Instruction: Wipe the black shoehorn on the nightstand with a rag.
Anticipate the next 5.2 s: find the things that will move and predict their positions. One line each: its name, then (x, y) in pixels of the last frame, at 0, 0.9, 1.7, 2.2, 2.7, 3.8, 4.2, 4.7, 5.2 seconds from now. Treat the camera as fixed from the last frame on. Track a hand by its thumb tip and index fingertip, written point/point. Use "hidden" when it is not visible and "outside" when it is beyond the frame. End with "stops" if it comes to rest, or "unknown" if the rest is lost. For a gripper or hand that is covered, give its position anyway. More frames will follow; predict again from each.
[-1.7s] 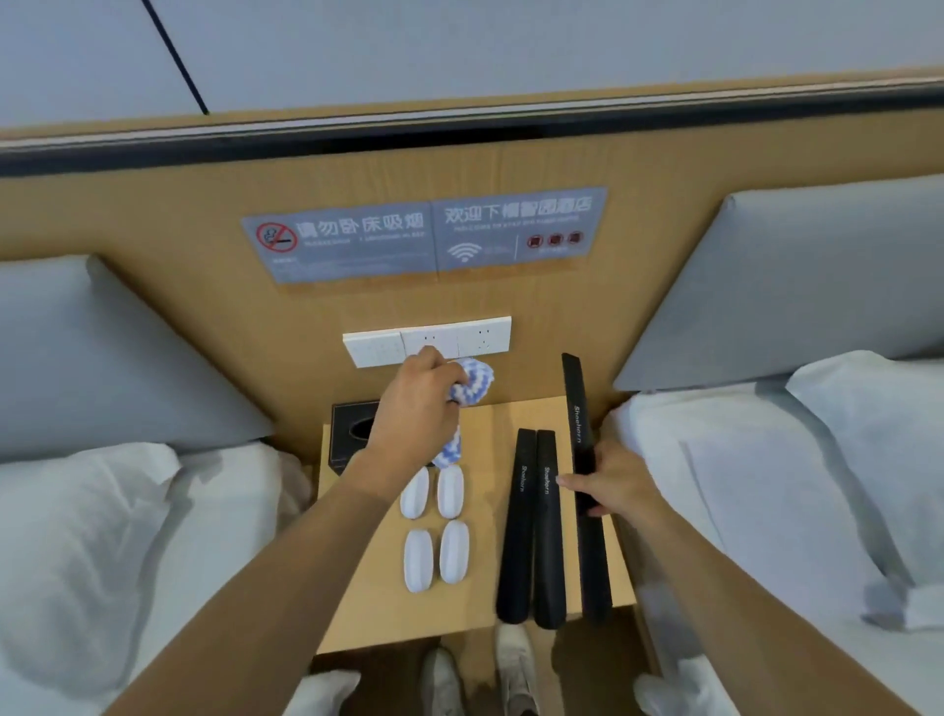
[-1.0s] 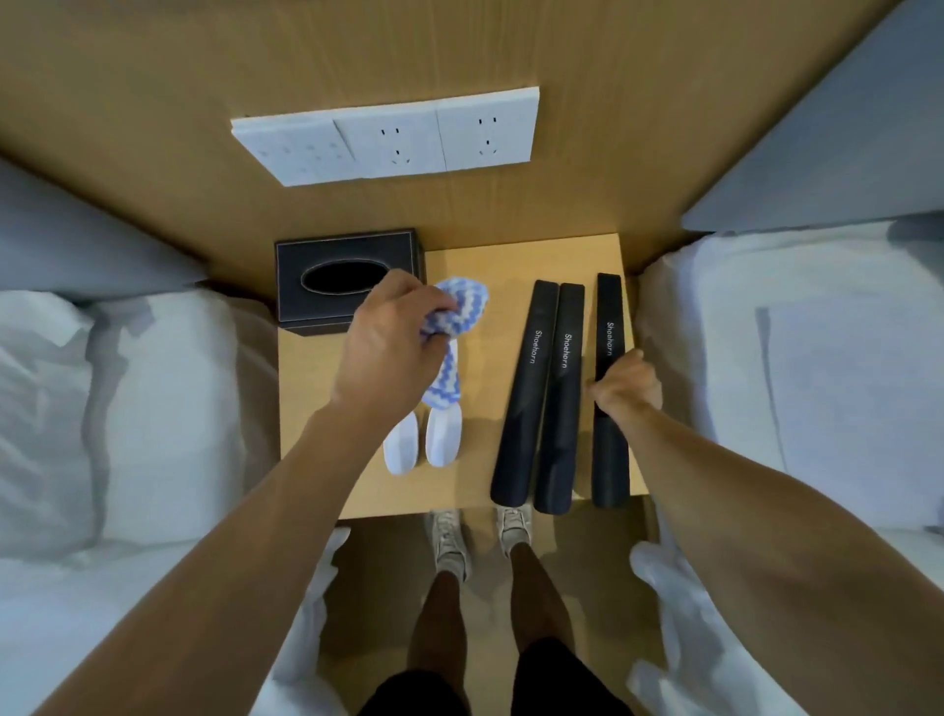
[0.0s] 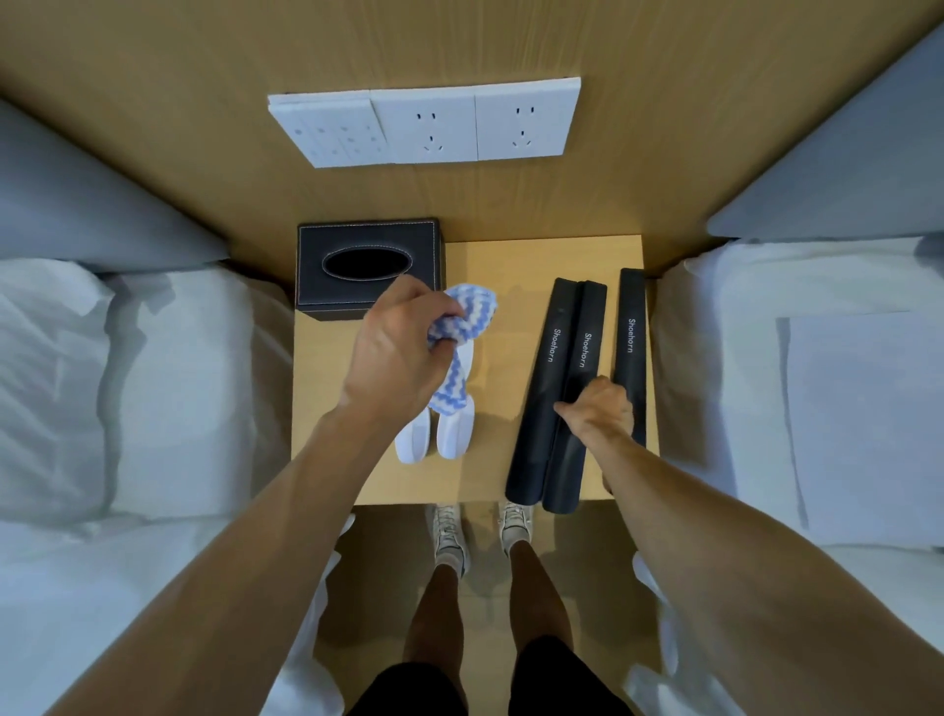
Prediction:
blue and white striped rag: (460, 328) outside hidden hidden hidden hidden hidden hidden hidden
long black shoehorn: (577, 396) (889, 43) hidden hidden hidden hidden hidden hidden hidden
left hand: (438, 335)/(455, 312) outside unknown
right hand: (553, 403)/(583, 401) (818, 85)/(942, 32) unknown

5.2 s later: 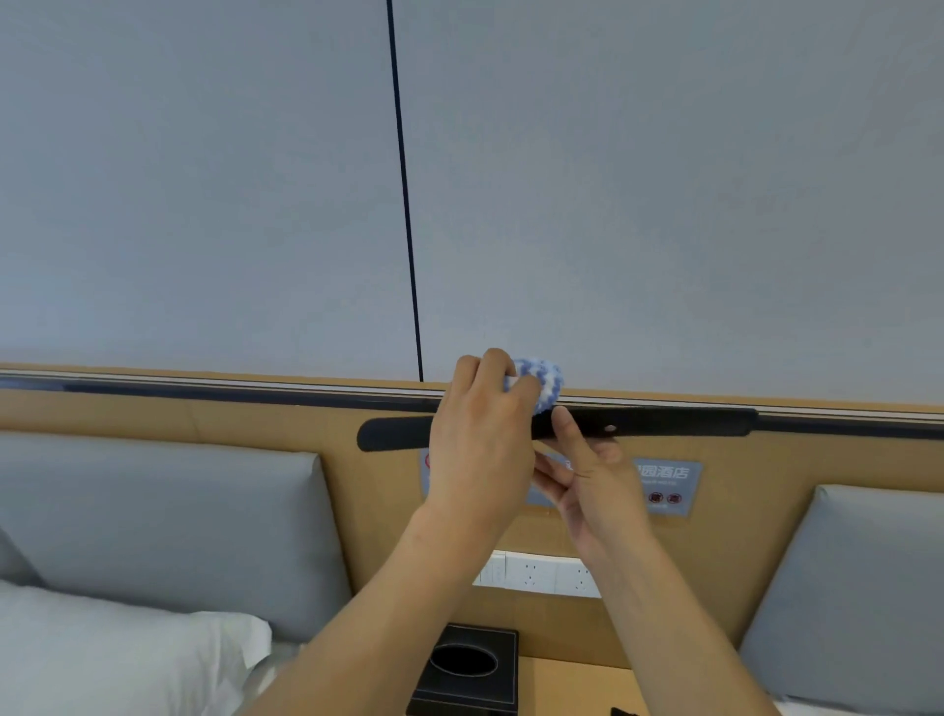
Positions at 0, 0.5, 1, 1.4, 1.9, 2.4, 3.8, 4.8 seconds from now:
blue and white striped rag: (537, 382) (541, 377) (438, 372) (480, 381) (545, 400) (539, 297) (611, 560) (528, 686)
long black shoehorn: (561, 424) (569, 419) (605, 410) (582, 388) (554, 413) (535, 451) (695, 653) outside
left hand: (507, 423)/(519, 406) (518, 412)/(536, 390) (389, 413)/(424, 383) (432, 422)/(466, 390) (509, 413)/(550, 390) (498, 314)/(532, 303) (572, 559)/(599, 562) (496, 693)/(516, 691)
right hand: (554, 416)/(545, 408) (562, 424)/(538, 401) (598, 410)/(579, 399) (568, 389)/(546, 390) (575, 383)/(538, 391) (530, 483)/(514, 445) (645, 675)/(650, 598) outside

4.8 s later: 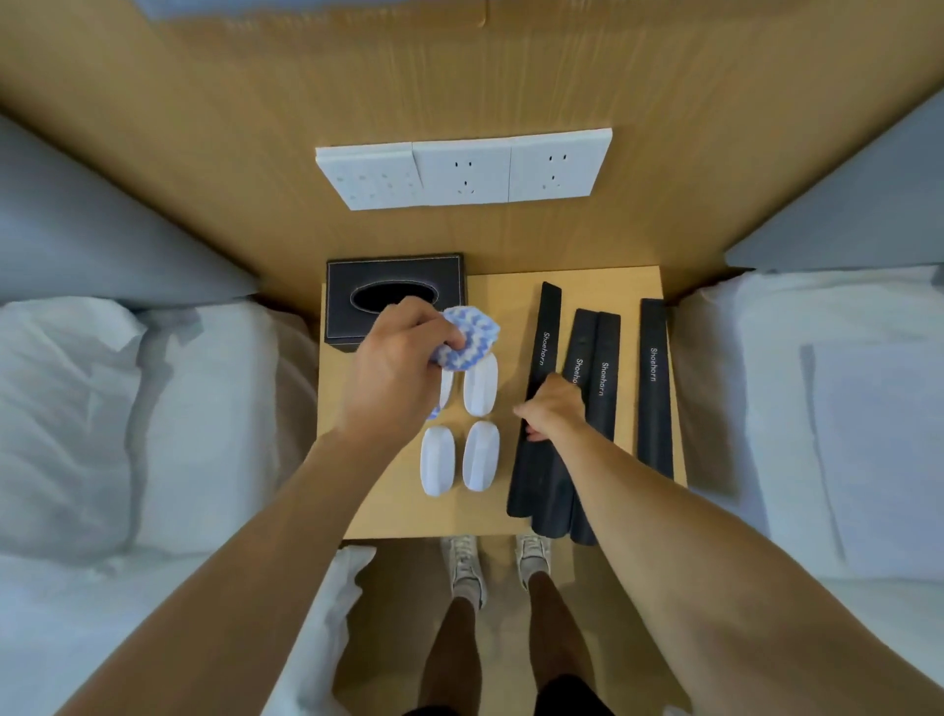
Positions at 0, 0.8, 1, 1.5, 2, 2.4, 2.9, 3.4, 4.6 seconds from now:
blue and white striped rag: (466, 338) (489, 343) (483, 360) (515, 323) outside hidden hidden hidden hidden
long black shoehorn: (600, 406) (600, 428) (598, 427) (635, 367) (702, 117) outside outside hidden hidden
left hand: (420, 354)/(449, 346) (443, 361)/(476, 350) (437, 377)/(468, 369) (453, 348)/(499, 333) (367, 119)/(486, 4) unknown
right hand: (517, 415)/(534, 397) (607, 444)/(632, 418) (613, 443)/(626, 428) (651, 409)/(661, 409) (744, 226)/(786, 149) unknown

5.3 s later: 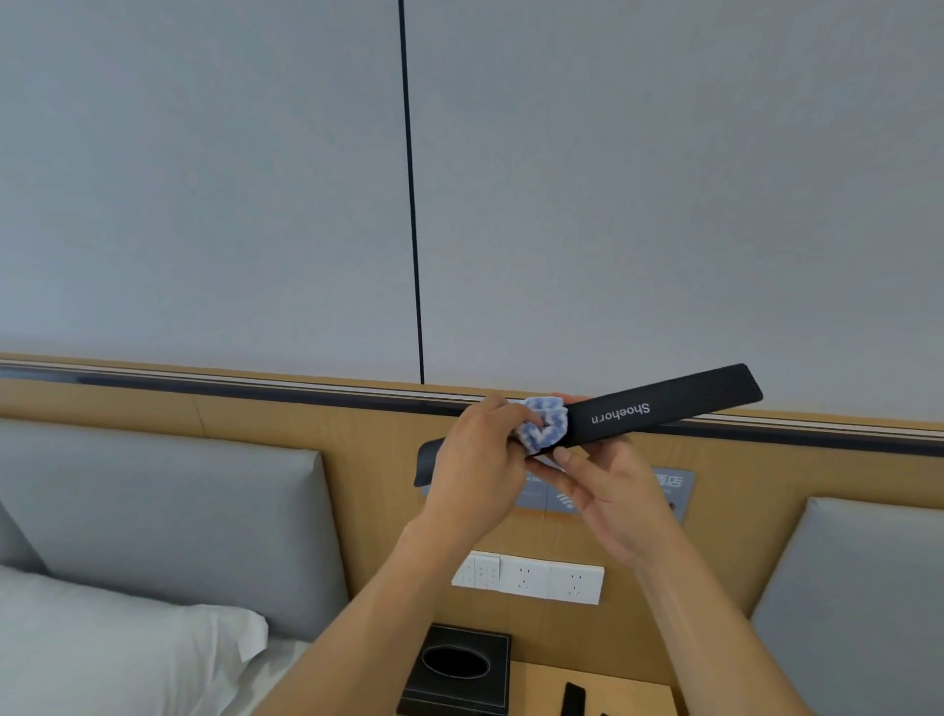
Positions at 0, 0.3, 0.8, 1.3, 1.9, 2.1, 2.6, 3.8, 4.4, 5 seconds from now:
blue and white striped rag: (541, 424) (532, 438) (532, 426) (556, 330) (607, 346) (604, 395) (550, 417) (592, 458) (595, 571) (533, 625)
long black shoehorn: (590, 421) (590, 429) (549, 482) (548, 504) (567, 423) (594, 394) (591, 424) (625, 468) (662, 601) outside
left hand: (513, 433)/(537, 418) (524, 443)/(546, 430) (521, 443)/(538, 421) (518, 354)/(543, 342) (564, 362)/(592, 357) (572, 403)/(582, 405) (519, 455)/(538, 445) (582, 477)/(594, 450) (582, 582)/(598, 562) (520, 640)/(531, 621)
right hand: (552, 447)/(546, 407) (558, 445)/(564, 422) (552, 447)/(546, 416) (532, 472)/(519, 445) (567, 402)/(562, 378) (577, 419)/(581, 374) (640, 410)/(607, 396) (610, 492)/(612, 440) (650, 600)/(668, 564) outside

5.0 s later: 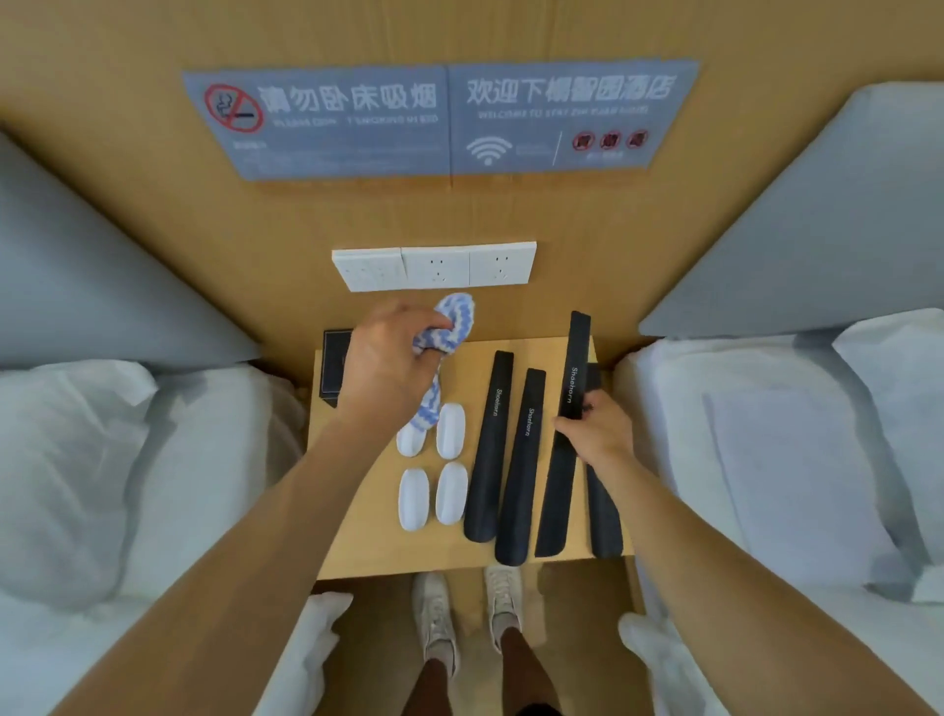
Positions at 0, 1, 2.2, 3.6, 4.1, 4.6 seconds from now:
blue and white striped rag: (445, 331) (433, 388) (426, 360) hidden hidden outside
long black shoehorn: (565, 434) (537, 413) (605, 519) stops
long black shoehorn: (522, 466) (522, 466) (568, 412) outside outside outside
left hand: (431, 350)/(442, 327) (428, 399)/(433, 381) (413, 375)/(425, 345) unknown
right hand: (550, 417)/(571, 403) (535, 439)/(555, 432) (588, 411)/(590, 421) outside outside outside

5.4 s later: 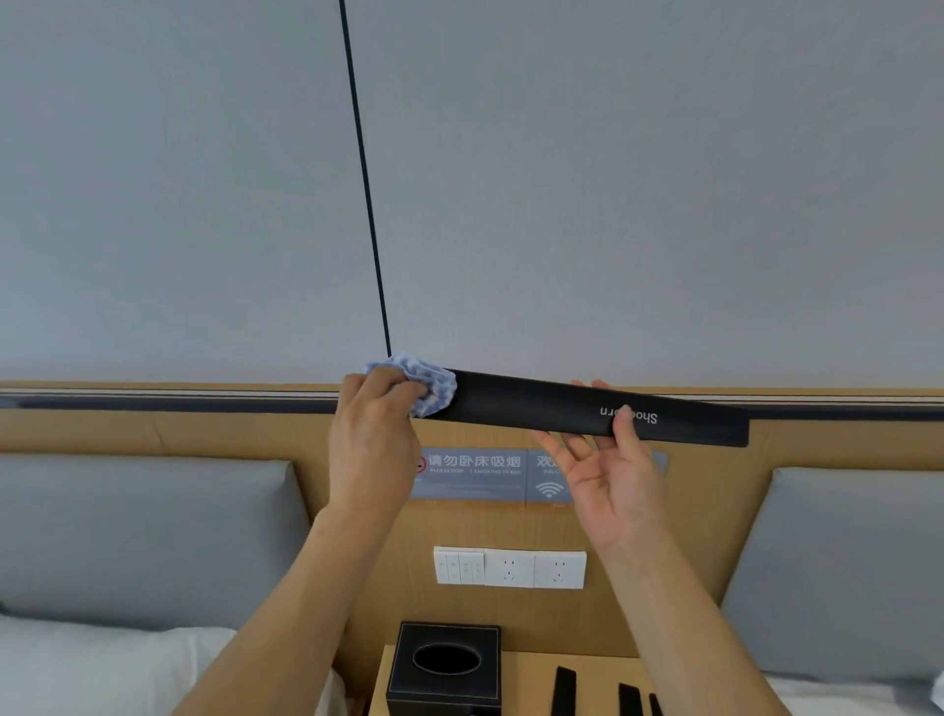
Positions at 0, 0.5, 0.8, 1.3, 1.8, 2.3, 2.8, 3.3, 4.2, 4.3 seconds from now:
blue and white striped rag: (423, 384) (521, 405) (526, 419) (517, 414) (428, 412) (501, 449) (526, 388) (531, 271) (624, 365) (634, 382)
long black shoehorn: (561, 407) (570, 414) (584, 440) (546, 453) (575, 428) (544, 431) (523, 443) (526, 438) (596, 432) (607, 439)
left hand: (389, 426)/(415, 398) (496, 433)/(522, 412) (505, 449)/(523, 419) (494, 451)/(514, 422) (397, 453)/(419, 423) (487, 478)/(502, 446) (497, 409)/(522, 384) (485, 299)/(523, 274) (577, 389)/(614, 378) (587, 405)/(624, 395)
right hand: (615, 408)/(585, 390) (570, 416)/(558, 384) (553, 446)/(563, 422) (539, 453)/(527, 431) (582, 426)/(574, 416) (552, 397)/(529, 420) (512, 455)/(507, 422) (518, 455)/(506, 424) (590, 443)/(580, 417) (604, 449)/(594, 420)

